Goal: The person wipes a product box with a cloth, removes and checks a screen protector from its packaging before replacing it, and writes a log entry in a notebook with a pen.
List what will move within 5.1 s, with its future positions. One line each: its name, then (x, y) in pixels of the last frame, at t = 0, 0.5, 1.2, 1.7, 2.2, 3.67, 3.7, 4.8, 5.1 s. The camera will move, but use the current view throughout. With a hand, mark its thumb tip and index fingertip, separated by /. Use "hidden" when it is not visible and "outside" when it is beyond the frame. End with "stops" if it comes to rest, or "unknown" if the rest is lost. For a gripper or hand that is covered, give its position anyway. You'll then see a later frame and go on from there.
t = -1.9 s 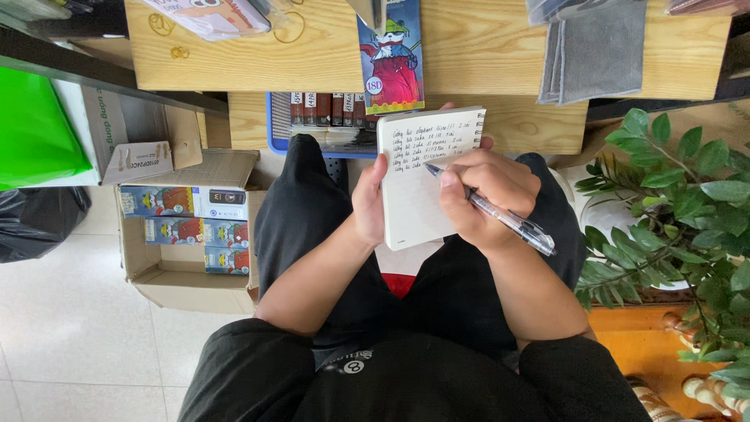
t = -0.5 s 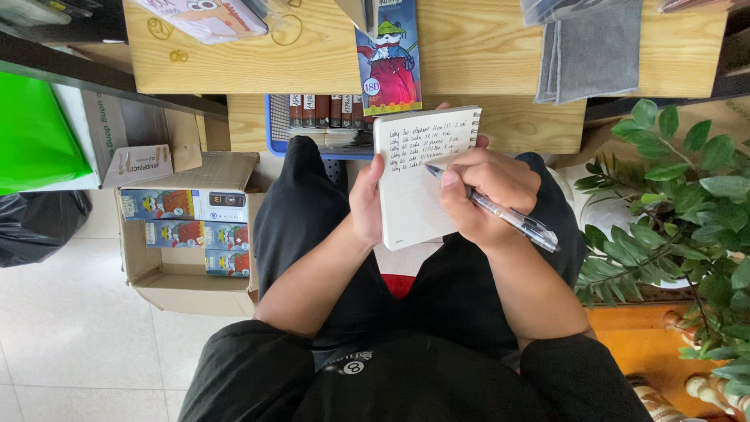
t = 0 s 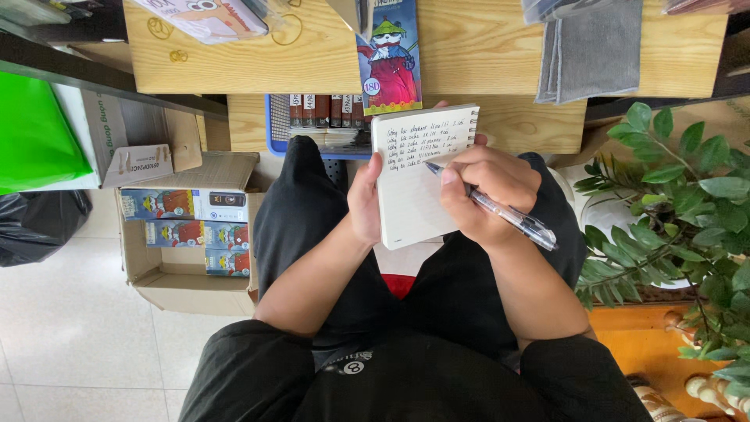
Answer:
left hand: (376, 142)/(437, 121) (377, 140)/(440, 119) (380, 139)/(442, 120) (374, 135)/(439, 113) (376, 136)/(440, 113) (375, 157)/(437, 112) (374, 157)/(437, 112) (368, 159)/(428, 110) (368, 158)/(429, 109)
right hand: (443, 163)/(460, 190) (446, 160)/(464, 192) (450, 161)/(465, 194) (453, 157)/(470, 189) (453, 157)/(469, 189) (459, 157)/(473, 188) (459, 157)/(472, 188) (453, 160)/(470, 186) (451, 160)/(468, 187)

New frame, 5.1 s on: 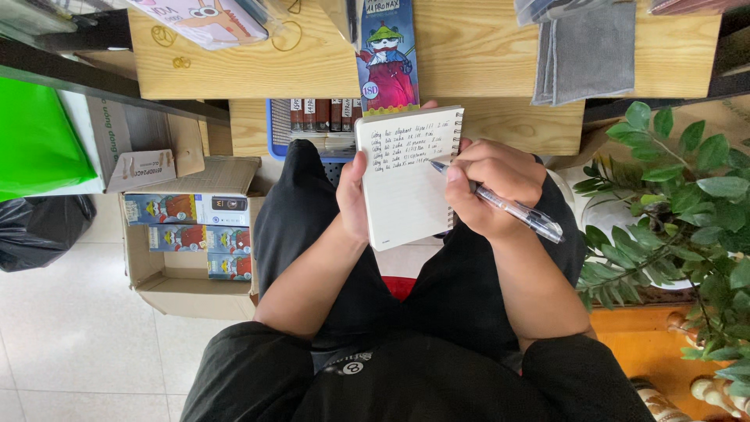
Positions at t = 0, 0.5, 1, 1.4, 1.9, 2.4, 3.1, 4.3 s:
small white spiral notebook: (409, 177) (410, 177) (409, 177) (409, 177) (390, 178) (391, 182) stops
left hand: (365, 158)/(425, 110) (368, 160)/(427, 112) (369, 159)/(426, 113) (366, 160)/(425, 113) (319, 158)/(406, 94) (334, 166)/(408, 98) stops
right hand: (447, 159)/(464, 185) (450, 157)/(467, 185) (452, 157)/(468, 184) (455, 156)/(469, 183) (452, 166)/(459, 161) (432, 157)/(445, 178) (433, 158)/(448, 180) (442, 153)/(459, 181)

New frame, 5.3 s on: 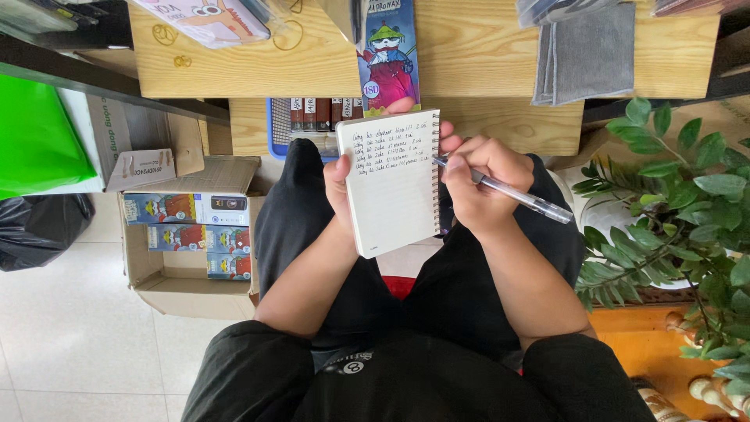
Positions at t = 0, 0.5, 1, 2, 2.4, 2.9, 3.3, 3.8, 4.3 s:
small white spiral notebook: (391, 183) (391, 171) (391, 159) (479, 56) (458, 142) stops
clear ballpoint pen: (504, 190) (509, 176) (458, 152) (539, 72) (507, 96) (488, 76) (415, 212) (287, 210) (287, 210)
blue and red cartoon screen protector package: (388, 57) (388, 57) (388, 57) (394, 56) (408, 83) (370, 186) (206, 216) (162, 269) (162, 271)
left hand: (338, 162)/(412, 98) (338, 147)/(403, 90) (359, 128)/(393, 84) (372, 97)/(374, 92) (376, 123)/(378, 112) (339, 230)/(345, 203) (234, 249)/(228, 239) (182, 280)/(180, 278) (190, 287)/(164, 284)
right hand: (454, 149)/(463, 173) (494, 136)/(490, 108) (435, 124)/(437, 149) (525, 68)/(529, 31) (509, 45)/(504, 35) (498, 67)/(491, 22) (529, 131)/(543, 113) (531, 197)/(530, 189) (526, 199)/(528, 193)

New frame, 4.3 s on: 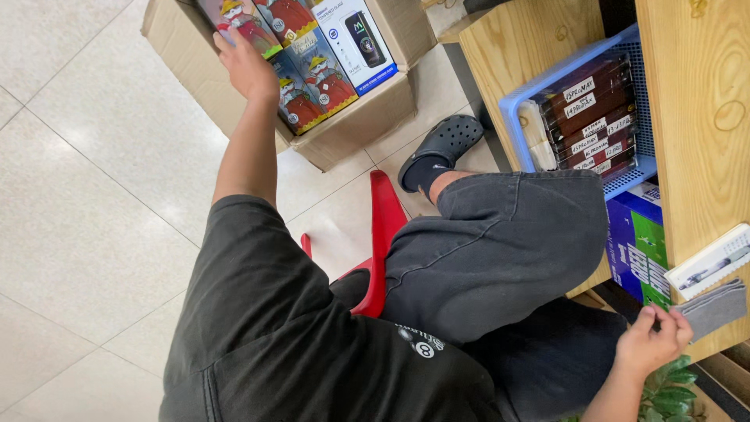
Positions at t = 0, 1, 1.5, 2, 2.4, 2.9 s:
blue and red cartoon screen protector package: (243, 21) (253, 56) (253, 56) (250, 49) (247, 46) (253, 51)
left hand: (255, 70)/(231, 37) (291, 95)/(285, 82) (315, 99)/(284, 69) (283, 51)/(242, 52) (282, 52)/(229, 55) (289, 61)/(248, 56)
right hand: (652, 308)/(656, 305) (701, 290)/(703, 284) (695, 291)/(696, 284) (693, 296)/(692, 287) (689, 293)/(687, 286) (686, 294)/(686, 287)

